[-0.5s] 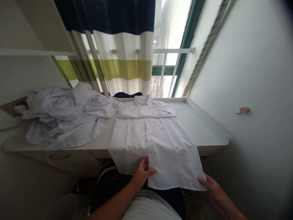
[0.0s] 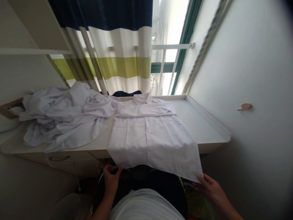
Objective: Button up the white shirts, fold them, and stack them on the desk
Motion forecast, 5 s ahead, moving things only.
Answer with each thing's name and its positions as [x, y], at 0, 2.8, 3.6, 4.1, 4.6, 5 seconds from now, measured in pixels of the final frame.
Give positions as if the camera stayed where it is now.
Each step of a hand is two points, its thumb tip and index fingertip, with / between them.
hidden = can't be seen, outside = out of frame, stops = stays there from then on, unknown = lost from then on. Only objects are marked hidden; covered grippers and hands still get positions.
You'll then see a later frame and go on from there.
white button-up shirt: [150, 136] [147, 116] [145, 116] [145, 119] [143, 120] [148, 122]
left hand: [121, 165]/[113, 164] [87, 102]/[84, 101] [126, 100]/[124, 102] [120, 100]/[119, 100] [123, 115]/[123, 111] [127, 116]/[126, 111]
right hand: [197, 176]/[195, 174] [228, 99]/[226, 100] [165, 100]/[168, 103] [165, 97]/[167, 97] [162, 122]/[163, 114] [168, 122]/[169, 113]

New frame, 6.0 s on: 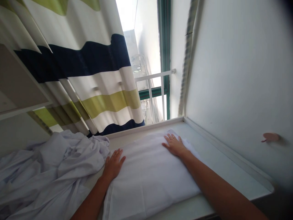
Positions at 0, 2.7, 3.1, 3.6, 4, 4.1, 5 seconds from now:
white button-up shirt: [147, 174] [172, 173] [177, 177] [170, 171] [170, 170] [170, 171] [165, 174]
left hand: [125, 157]/[123, 151] [167, 131]/[164, 132] [171, 148]/[171, 145] [164, 148]/[165, 141] [165, 176]/[167, 160] [163, 178]/[166, 162] [148, 166]/[151, 155]
right hand: [163, 143]/[165, 136] [206, 167]/[203, 158] [203, 171]/[196, 159] [189, 172]/[192, 156] [178, 211]/[172, 172] [176, 212]/[172, 174] [171, 165]/[164, 155]

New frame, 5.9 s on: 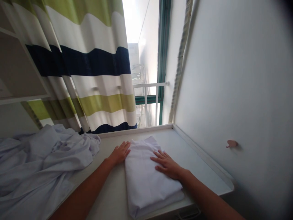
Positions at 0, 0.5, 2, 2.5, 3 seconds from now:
white button-up shirt: [149, 174] [148, 184] [141, 168] [139, 169] [138, 171]
left hand: [130, 150]/[132, 143] [120, 219]/[138, 195] [127, 158]/[126, 168] [134, 160]/[134, 152] [132, 157]/[133, 152]
right hand: [157, 167]/[152, 157] [171, 201]/[159, 177] [154, 156]/[155, 159] [142, 164]/[146, 152] [139, 183]/[132, 161]

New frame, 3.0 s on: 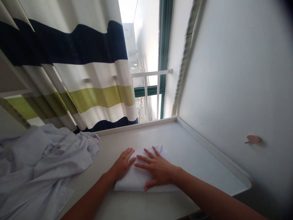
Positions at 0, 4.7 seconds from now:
white button-up shirt: [143, 172] [182, 146]
left hand: [135, 157]/[135, 150] outside
right hand: [146, 189]/[136, 163] [171, 214]/[172, 207]

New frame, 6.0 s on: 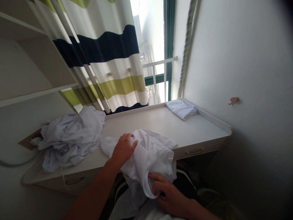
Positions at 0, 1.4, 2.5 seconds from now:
white button-up shirt: [144, 160] [114, 177] [122, 194]
left hand: [136, 141]/[133, 137] [94, 170]/[98, 164] [101, 180]/[106, 180]
right hand: [164, 200]/[154, 198] [132, 163]/[126, 153] [127, 156]/[124, 163]

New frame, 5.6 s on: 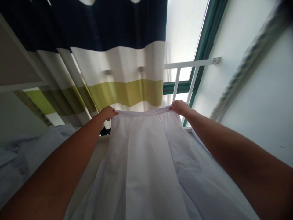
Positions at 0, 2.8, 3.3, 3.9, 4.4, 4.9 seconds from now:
white button-up shirt: [149, 171] [149, 170] [149, 176] [151, 183] [152, 190] [154, 198]
right hand: [170, 108]/[173, 109] [169, 122]/[172, 123] [155, 131]/[157, 133] [154, 146]/[154, 143] [150, 154]/[146, 147] [146, 162]/[148, 161]

